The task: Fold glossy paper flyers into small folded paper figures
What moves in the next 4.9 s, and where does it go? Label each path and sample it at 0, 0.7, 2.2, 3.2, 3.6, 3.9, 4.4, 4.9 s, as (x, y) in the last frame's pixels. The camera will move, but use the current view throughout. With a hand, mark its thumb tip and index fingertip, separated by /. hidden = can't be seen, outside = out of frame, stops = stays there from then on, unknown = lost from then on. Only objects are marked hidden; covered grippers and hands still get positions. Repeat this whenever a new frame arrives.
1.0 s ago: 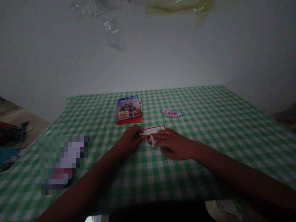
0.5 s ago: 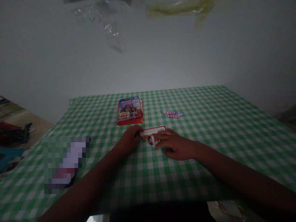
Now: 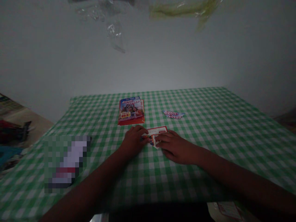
red and blue folded flyer: (154, 135) (155, 135) (155, 136) (156, 136) (156, 136) (155, 135) (161, 152) (159, 149)
left hand: (149, 140)/(149, 134) (148, 140)/(151, 136) (154, 148)/(152, 136) (156, 148)/(152, 137) (153, 148)/(153, 137) (145, 144)/(156, 137) (153, 147)/(158, 147) (157, 163)/(160, 147)
right hand: (165, 151)/(155, 147) (165, 154)/(156, 147) (165, 149)/(156, 145) (164, 155)/(161, 136) (166, 141)/(166, 124) (164, 146)/(159, 144) (167, 144)/(159, 142) (164, 159)/(160, 147)

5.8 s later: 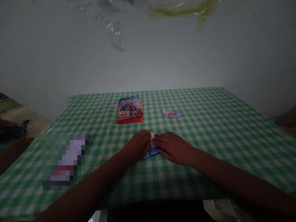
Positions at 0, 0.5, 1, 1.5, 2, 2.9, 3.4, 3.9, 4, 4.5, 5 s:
red and blue folded flyer: (153, 147) (153, 145) (151, 141) (151, 140) (150, 140) (153, 140) (152, 137) stops
left hand: (151, 143)/(154, 142) (151, 143)/(154, 139) (151, 140)/(153, 137) (150, 140)/(152, 136) (143, 142)/(150, 136) (147, 141)/(150, 137) (147, 139)/(153, 130) (146, 141)/(154, 136) (145, 142)/(153, 136) (149, 139)/(153, 136) (144, 138)/(152, 136)
right hand: (158, 150)/(153, 143) (160, 147)/(153, 139) (157, 160)/(152, 139) (157, 156)/(152, 137) (158, 156)/(152, 138) (164, 147)/(159, 134) (158, 151)/(154, 137) (156, 150)/(153, 137) (157, 148)/(154, 136) (166, 133)/(166, 129) (163, 137)/(162, 131)

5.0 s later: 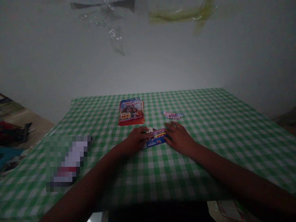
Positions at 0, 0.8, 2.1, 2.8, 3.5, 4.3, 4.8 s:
left hand: (145, 139)/(153, 137) (141, 144)/(154, 135) (155, 148)/(156, 141) (151, 143)/(153, 142) (151, 143)/(155, 144) (148, 137)/(150, 137) (143, 145)/(152, 139)
right hand: (164, 138)/(164, 131) (164, 134)/(162, 133) (160, 153)/(152, 140) (164, 148)/(158, 141) (161, 144)/(157, 141) (157, 161)/(151, 141) (158, 158)/(151, 140)

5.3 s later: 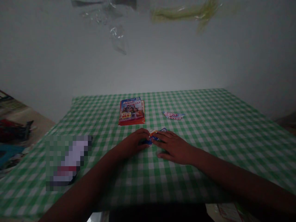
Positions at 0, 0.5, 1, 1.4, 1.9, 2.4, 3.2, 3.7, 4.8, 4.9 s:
left hand: (149, 146)/(153, 141) (151, 143)/(153, 140) (145, 149)/(154, 141) (150, 144)/(155, 141) (152, 145)/(153, 139) (152, 146)/(153, 140) (152, 144)/(152, 140) (142, 148)/(152, 139) (150, 146)/(153, 138) (150, 145)/(153, 140)
right hand: (158, 158)/(152, 141) (158, 157)/(151, 142) (159, 156)/(151, 141) (159, 157)/(151, 140) (159, 157)/(151, 141) (167, 146)/(161, 136) (163, 147)/(157, 140) (165, 145)/(158, 141) (166, 138)/(162, 134) (166, 138)/(165, 136)

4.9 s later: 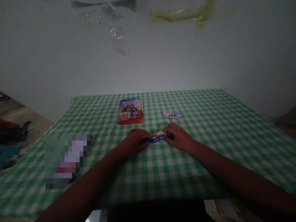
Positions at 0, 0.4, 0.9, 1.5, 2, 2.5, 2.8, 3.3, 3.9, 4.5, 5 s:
red and blue folded flyer: (157, 137) (156, 136) (156, 134) (155, 131) (155, 131) (155, 130) (155, 130) (156, 132) (156, 132) (156, 134) (156, 135)
left hand: (149, 144)/(152, 139) (148, 138)/(150, 136) (150, 139)/(149, 135) (146, 134)/(148, 135) (147, 135)/(148, 134) (146, 133)/(150, 132) (146, 132)/(149, 129) (147, 138)/(156, 134) (152, 149)/(154, 136) (150, 151)/(154, 144) (149, 150)/(152, 144)
right hand: (165, 137)/(163, 135) (165, 138)/(165, 138) (165, 136)/(165, 136) (166, 131)/(166, 134) (165, 133)/(163, 131) (165, 130)/(162, 130) (163, 128)/(160, 128) (163, 133)/(158, 129) (164, 146)/(159, 136) (167, 143)/(162, 137) (167, 144)/(162, 139)

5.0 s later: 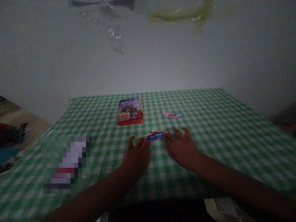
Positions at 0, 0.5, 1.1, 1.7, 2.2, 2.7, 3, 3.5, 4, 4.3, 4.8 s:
red and blue folded flyer: (156, 135) (157, 135) (157, 136) (159, 137) (159, 139) stops
left hand: (149, 151)/(152, 145) (150, 150)/(153, 143) (153, 152)/(153, 144) (154, 145)/(158, 142) (155, 144)/(161, 137) (155, 145)/(161, 139) (154, 145)/(161, 140) (154, 145)/(161, 139) (154, 145)/(160, 138) (153, 146)/(161, 139) (151, 145)/(162, 141)
right hand: (167, 144)/(162, 139) (167, 145)/(162, 139) (178, 153)/(170, 143) (165, 136)/(164, 133) (165, 138)/(164, 135) (165, 135)/(165, 136) (165, 135)/(163, 132) (164, 136)/(164, 137) (163, 146)/(160, 145) (168, 155)/(160, 147) (169, 145)/(165, 144)

